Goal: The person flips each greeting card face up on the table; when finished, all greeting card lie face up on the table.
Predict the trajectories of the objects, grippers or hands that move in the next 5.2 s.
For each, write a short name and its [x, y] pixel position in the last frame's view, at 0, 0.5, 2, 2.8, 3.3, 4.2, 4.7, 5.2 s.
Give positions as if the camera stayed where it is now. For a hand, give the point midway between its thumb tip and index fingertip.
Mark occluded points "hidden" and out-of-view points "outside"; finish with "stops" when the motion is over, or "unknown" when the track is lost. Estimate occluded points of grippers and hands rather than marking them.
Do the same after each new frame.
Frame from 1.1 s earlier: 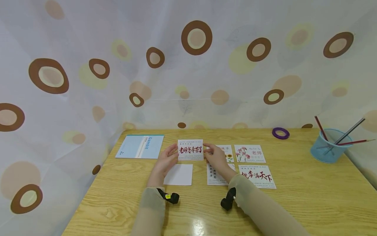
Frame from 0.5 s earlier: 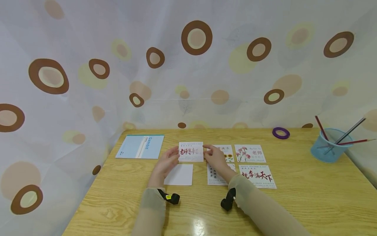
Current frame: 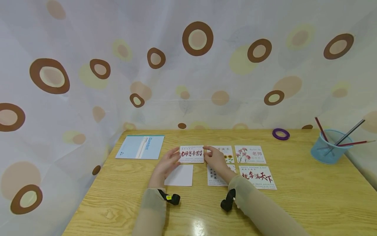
white greeting card with red calligraphy 桃李满天下: [179, 176] [179, 176] [179, 176] [178, 174] [178, 175] [176, 168] [177, 166] [178, 164]
left hand: [185, 150] [184, 150] [170, 159] [169, 159] [169, 160] [169, 161] [172, 161] [172, 160]
right hand: [208, 150] [207, 151] [192, 179] [191, 179] [191, 179] [191, 170] [192, 168] [194, 163]

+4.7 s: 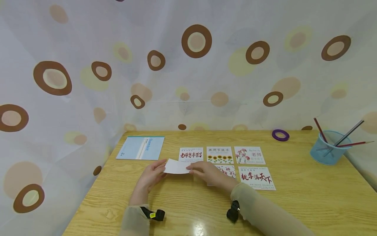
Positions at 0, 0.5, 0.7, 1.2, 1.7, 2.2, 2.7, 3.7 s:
white greeting card with red calligraphy 桃李满天下: [177, 167] [178, 165] [182, 167] [183, 163] [184, 164] [186, 167] [189, 168] [190, 174]
right hand: [192, 168] [193, 164] [195, 161] [199, 157] [200, 156] [202, 155] [205, 156] [204, 162]

